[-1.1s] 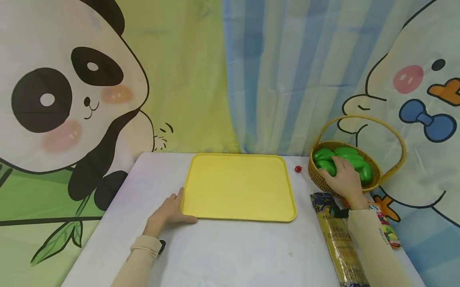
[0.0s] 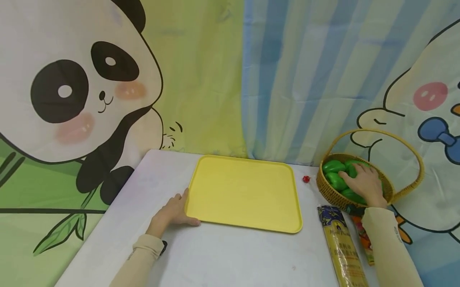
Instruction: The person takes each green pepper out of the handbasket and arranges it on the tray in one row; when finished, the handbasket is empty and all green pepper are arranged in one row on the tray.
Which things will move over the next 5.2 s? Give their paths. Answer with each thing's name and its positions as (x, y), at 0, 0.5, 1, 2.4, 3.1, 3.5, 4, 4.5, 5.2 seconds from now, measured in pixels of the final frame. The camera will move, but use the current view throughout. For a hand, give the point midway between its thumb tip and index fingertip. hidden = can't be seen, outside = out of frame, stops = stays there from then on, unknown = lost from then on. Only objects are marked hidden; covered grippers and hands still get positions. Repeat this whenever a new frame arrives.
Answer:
green bell pepper: (355, 169) (356, 169) (360, 171) (357, 166) (322, 166) (299, 175) (283, 184) (278, 184) (256, 182)
right hand: (348, 168) (356, 168) (365, 168) (359, 164) (324, 167) (301, 175) (285, 181) (281, 181) (257, 179)

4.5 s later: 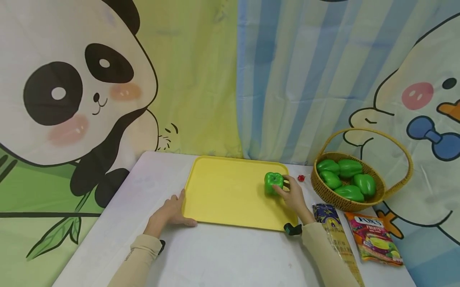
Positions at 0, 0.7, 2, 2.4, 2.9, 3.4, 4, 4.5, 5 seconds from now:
green bell pepper: (274, 183) (252, 181) (204, 176) (196, 177) stops
right hand: (276, 180) (253, 178) (203, 174) (195, 174) (192, 174) (197, 173) (235, 164) (270, 162) (304, 166)

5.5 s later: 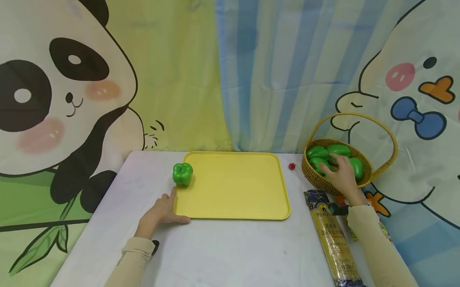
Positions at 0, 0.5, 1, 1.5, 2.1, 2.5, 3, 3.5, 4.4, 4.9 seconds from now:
green bell pepper: (319, 165) (319, 165) (319, 164) (319, 164) (318, 163) (319, 163) (324, 157) (316, 153) (279, 158) (266, 169)
right hand: (325, 159) (323, 160) (318, 157) (315, 160) (314, 162) (318, 159) (327, 150) (321, 144) (282, 151) (268, 161)

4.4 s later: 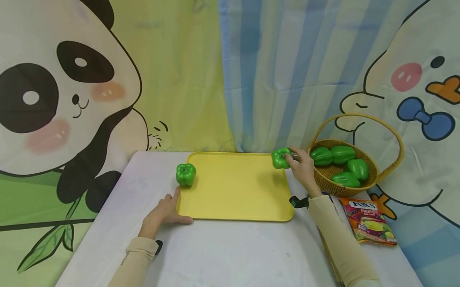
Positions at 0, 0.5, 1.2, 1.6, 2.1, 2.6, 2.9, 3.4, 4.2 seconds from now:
green bell pepper: (282, 159) (269, 170) (265, 174) (260, 174) (236, 174) (213, 174) (208, 174) stops
right hand: (285, 152) (271, 162) (266, 169) (258, 170) (234, 170) (210, 171) (204, 171) stops

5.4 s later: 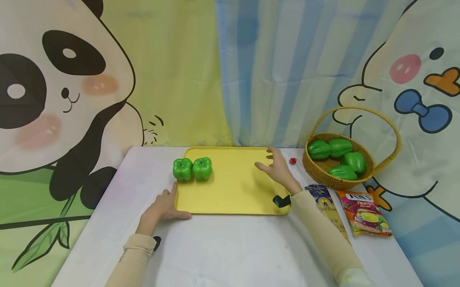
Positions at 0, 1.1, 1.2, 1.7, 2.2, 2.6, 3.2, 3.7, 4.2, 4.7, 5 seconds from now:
green bell pepper: (343, 173) (343, 173) (343, 173) (343, 173) (343, 173) (343, 173) (346, 170) (341, 168) (339, 167) (339, 164) (337, 160)
right hand: (260, 156) (335, 152) (338, 153) (343, 156) (345, 159) (343, 164) (343, 167) (340, 161) (341, 159) (343, 156) (340, 153)

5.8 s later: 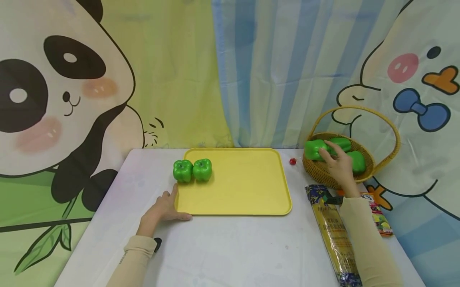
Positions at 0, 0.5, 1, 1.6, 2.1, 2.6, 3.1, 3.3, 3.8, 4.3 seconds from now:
green bell pepper: (316, 150) (307, 148) (304, 149) (302, 150) (303, 149) (301, 148) (302, 150) (302, 150) (298, 150) (282, 151)
right hand: (322, 145) (313, 144) (310, 145) (307, 147) (307, 147) (306, 148) (307, 147) (307, 148) (300, 148) (285, 151)

